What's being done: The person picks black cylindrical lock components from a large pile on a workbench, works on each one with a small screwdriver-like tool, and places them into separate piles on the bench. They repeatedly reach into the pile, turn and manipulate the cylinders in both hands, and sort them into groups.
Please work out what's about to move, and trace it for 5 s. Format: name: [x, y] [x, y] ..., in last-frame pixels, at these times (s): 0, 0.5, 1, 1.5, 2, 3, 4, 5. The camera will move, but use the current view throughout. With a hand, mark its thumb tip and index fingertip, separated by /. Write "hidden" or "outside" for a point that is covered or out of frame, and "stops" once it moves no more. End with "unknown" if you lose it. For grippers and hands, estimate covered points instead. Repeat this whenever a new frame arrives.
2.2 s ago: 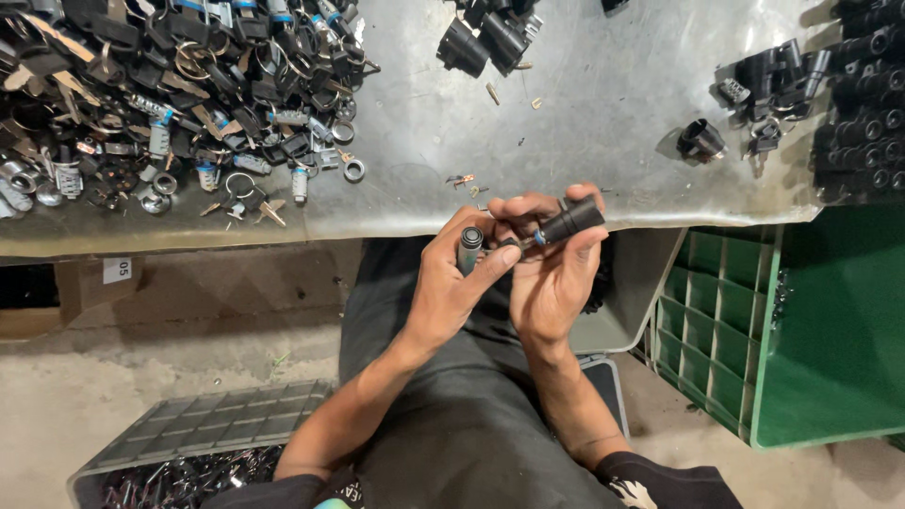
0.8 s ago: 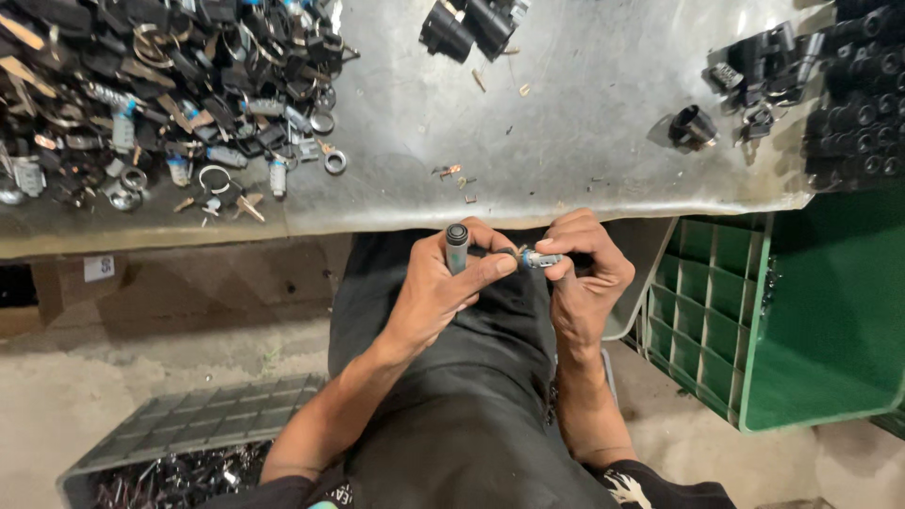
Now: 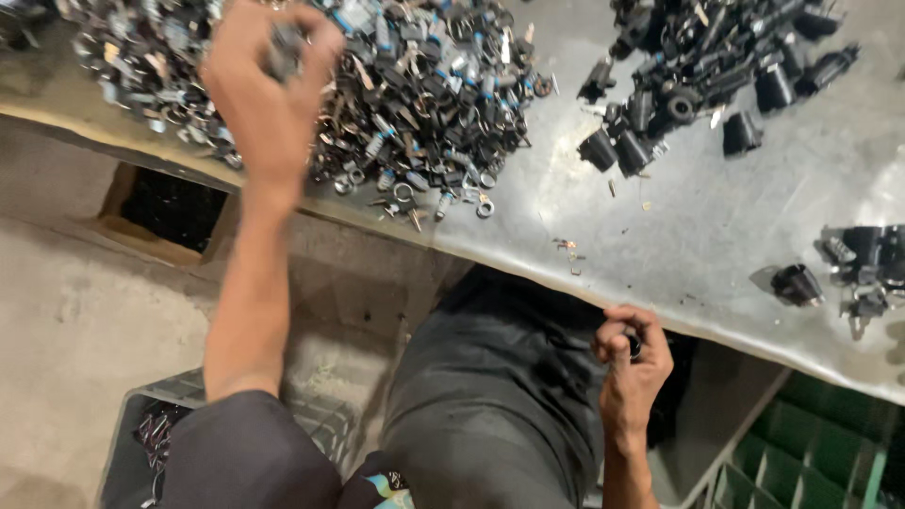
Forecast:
gray-handled screwdriver: [283, 51] [327, 124] [376, 206] [431, 298] [468, 316] [524, 289] [560, 274] [561, 227]
black lock housing: [629, 344] [595, 345] [636, 388] [674, 427] hidden hidden hidden hidden
black lock housing: hidden hidden hidden hidden hidden [629, 239] [597, 272] [585, 220]
wide black lock cylinder: hidden hidden hidden hidden hidden [667, 212] [753, 224] [671, 315]
right hand: [619, 339]/[612, 315] [577, 331]/[574, 321] [561, 337]/[554, 333] [672, 404]/[677, 398] [637, 213]/[676, 181] [645, 226]/[666, 190] [714, 222]/[760, 203] [638, 308]/[684, 299]

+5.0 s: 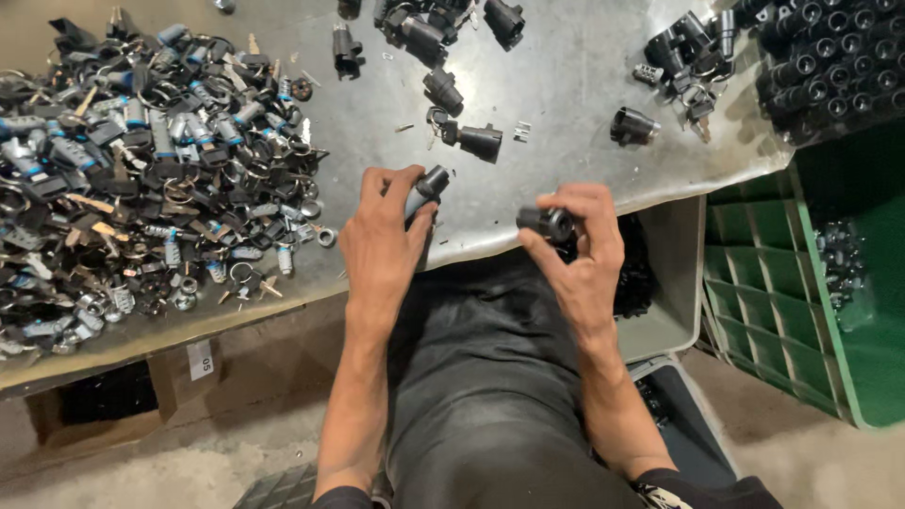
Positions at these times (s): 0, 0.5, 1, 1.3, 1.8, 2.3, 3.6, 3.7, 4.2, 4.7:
gray-handled screwdriver: [414, 202] [420, 221] [392, 241] [378, 262] [387, 287] [404, 232] [367, 279] [369, 276] [458, 300] [477, 303]
black lock housing: [431, 182] [430, 185] [430, 185] [430, 185] [430, 185] [430, 185] [402, 247] [400, 248] [490, 289] [579, 303]
wide black lock cylinder: [546, 223] [625, 338] [675, 364] [553, 169] [562, 189] [519, 223] hidden hidden hidden hidden
black lock housing: [443, 91] [443, 91] [443, 91] [443, 91] [443, 91] [443, 91] [443, 91] [440, 86] [517, 277] hidden
left hand: [432, 209]/[415, 170] [461, 190]/[457, 183] [421, 218]/[414, 207] [399, 244]/[391, 229] [406, 269]/[401, 257] [425, 232]/[413, 203] [413, 263]/[383, 236] [412, 265]/[381, 238] [489, 308]/[473, 273] [506, 313]/[498, 283]
right hand: [518, 235]/[546, 204] [609, 341]/[632, 325] [652, 347]/[688, 343] [534, 183]/[550, 144] [550, 224]/[547, 176] [520, 229]/[513, 216] [451, 109]/[463, 69] [444, 106]/[446, 60] [526, 305]/[522, 251] [574, 312]/[580, 288]

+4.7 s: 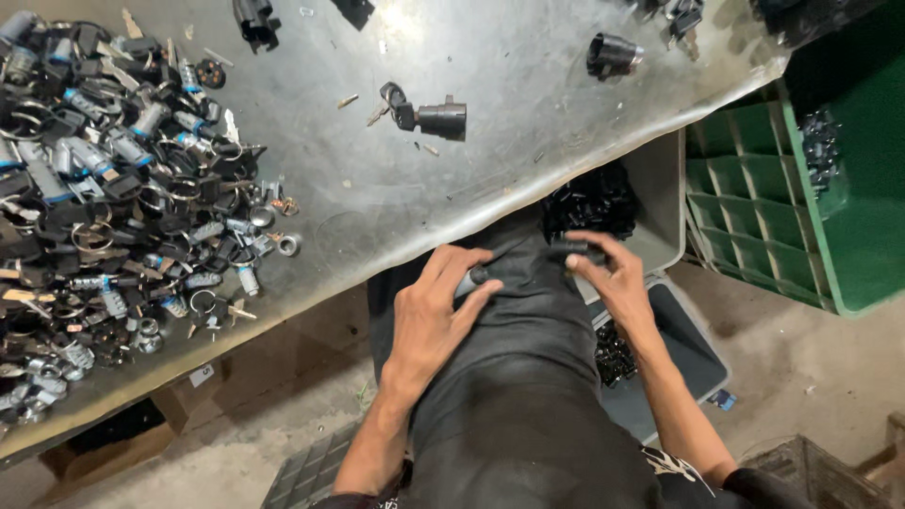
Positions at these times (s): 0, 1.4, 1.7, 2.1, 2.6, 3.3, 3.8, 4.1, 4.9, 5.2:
gray-handled screwdriver: [468, 280] outside outside [314, 84] [426, 311] [423, 277] [417, 278] [435, 297] [411, 290] [405, 288]
bunch of black locks with keys: hidden outside outside [422, 30] stops
black lock with metal end: [612, 55] hidden hidden hidden [532, 124] [482, 241] [463, 238] [453, 237] [433, 264] [456, 300]
left hand: [500, 285]/[486, 255] outside outside [313, 95]/outside [445, 288]/[453, 275] [475, 263]/[473, 255] [457, 265]/[467, 254] [451, 270]/[432, 258] [452, 241]/[453, 224] [446, 257]/[447, 238]
right hand: [566, 261]/[568, 234] outside outside outside [529, 139]/[541, 98] [478, 263]/[459, 209] [462, 244]/[441, 223] [454, 240]/[434, 228] [407, 271]/[397, 243] [430, 302]/[419, 275]

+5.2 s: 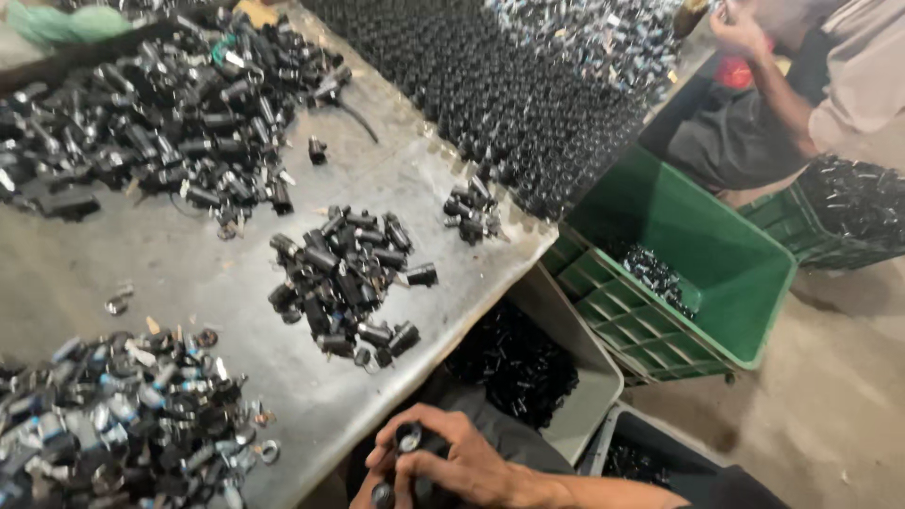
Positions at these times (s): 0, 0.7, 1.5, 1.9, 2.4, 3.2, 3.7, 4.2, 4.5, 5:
gray-handled screwdriver: [383, 495] outside outside outside outside [393, 488] outside outside outside [476, 443]
black lock with metal end: [419, 441] [459, 461] outside outside outside hidden hidden hidden hidden hidden
left hand: [413, 445]/[409, 428] outside outside outside outside [412, 452]/[426, 489] outside/[425, 507] [425, 501]/[456, 499] [430, 504]/[462, 506] [490, 434]/[505, 468]
right hand: [400, 459]/[385, 441] [449, 486]/[437, 458] outside/[450, 504] outside/[460, 503] outside/[459, 492] outside [531, 466]/[524, 490] [532, 467]/[539, 491] [528, 470]/[541, 491] outside

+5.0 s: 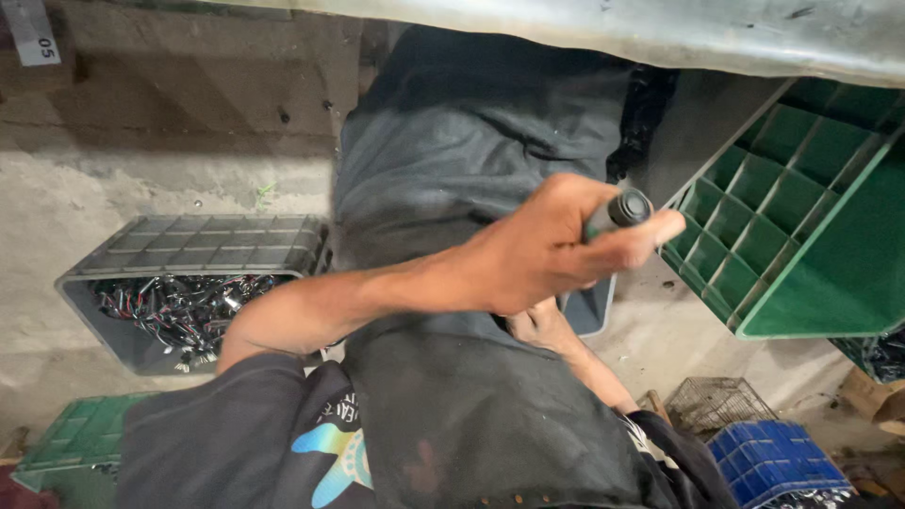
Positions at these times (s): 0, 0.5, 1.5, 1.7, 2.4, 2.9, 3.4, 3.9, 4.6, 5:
gray-handled screwdriver: [619, 215] [558, 222] [520, 229] [518, 223] [517, 217] [544, 244] [542, 258] [498, 286] [599, 245] [602, 248]
left hand: [660, 237]/[607, 264] [621, 242]/[573, 273] [575, 241]/[553, 279] [572, 239]/[551, 277] [602, 225]/[568, 253] [609, 245]/[567, 267] [589, 281]/[558, 277] [563, 276]/[542, 294] [634, 265]/[594, 282] [648, 276]/[584, 291]
right hand: [506, 277]/[512, 258] [517, 285]/[517, 266] [526, 301]/[515, 276] [530, 303]/[519, 275] [521, 315]/[521, 275] [515, 304]/[514, 269] [517, 301]/[524, 267] [520, 291]/[532, 269] [524, 257]/[538, 247] [544, 246]/[562, 241]

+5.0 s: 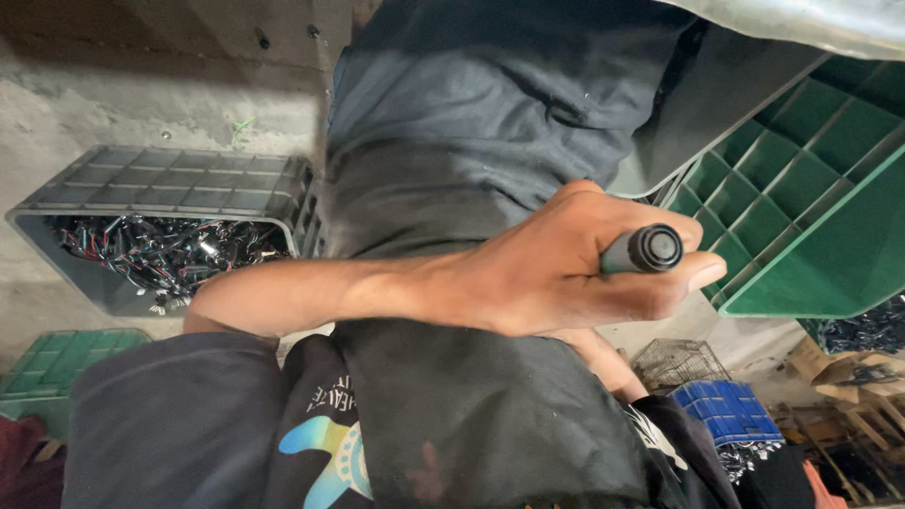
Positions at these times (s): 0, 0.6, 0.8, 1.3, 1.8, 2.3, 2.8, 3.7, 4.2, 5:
gray-handled screwdriver: [643, 250] [599, 266] [583, 267] [554, 247] [633, 266] [631, 236] [589, 308] [436, 192] [514, 234] [596, 183]
black lock with metal end: hidden hidden hidden hidden hidden hidden hidden [623, 174] [648, 188] [722, 181]
left hand: [696, 289]/[615, 294] [653, 297]/[597, 294] [644, 289]/[586, 293] [618, 265]/[572, 285] [657, 306]/[593, 294] [695, 287]/[651, 297] [676, 324]/[631, 326] [510, 161]/[506, 152] [574, 224]/[570, 205] [649, 202]/[653, 160]
right hand: [560, 227]/[584, 226] [572, 247]/[592, 247] [575, 249]/[592, 249] [582, 240]/[597, 243] [568, 225]/[592, 239] [552, 209]/[584, 225] [505, 226]/[545, 224] [634, 218]/[598, 144] [622, 201]/[637, 150] [696, 195]/[709, 137]

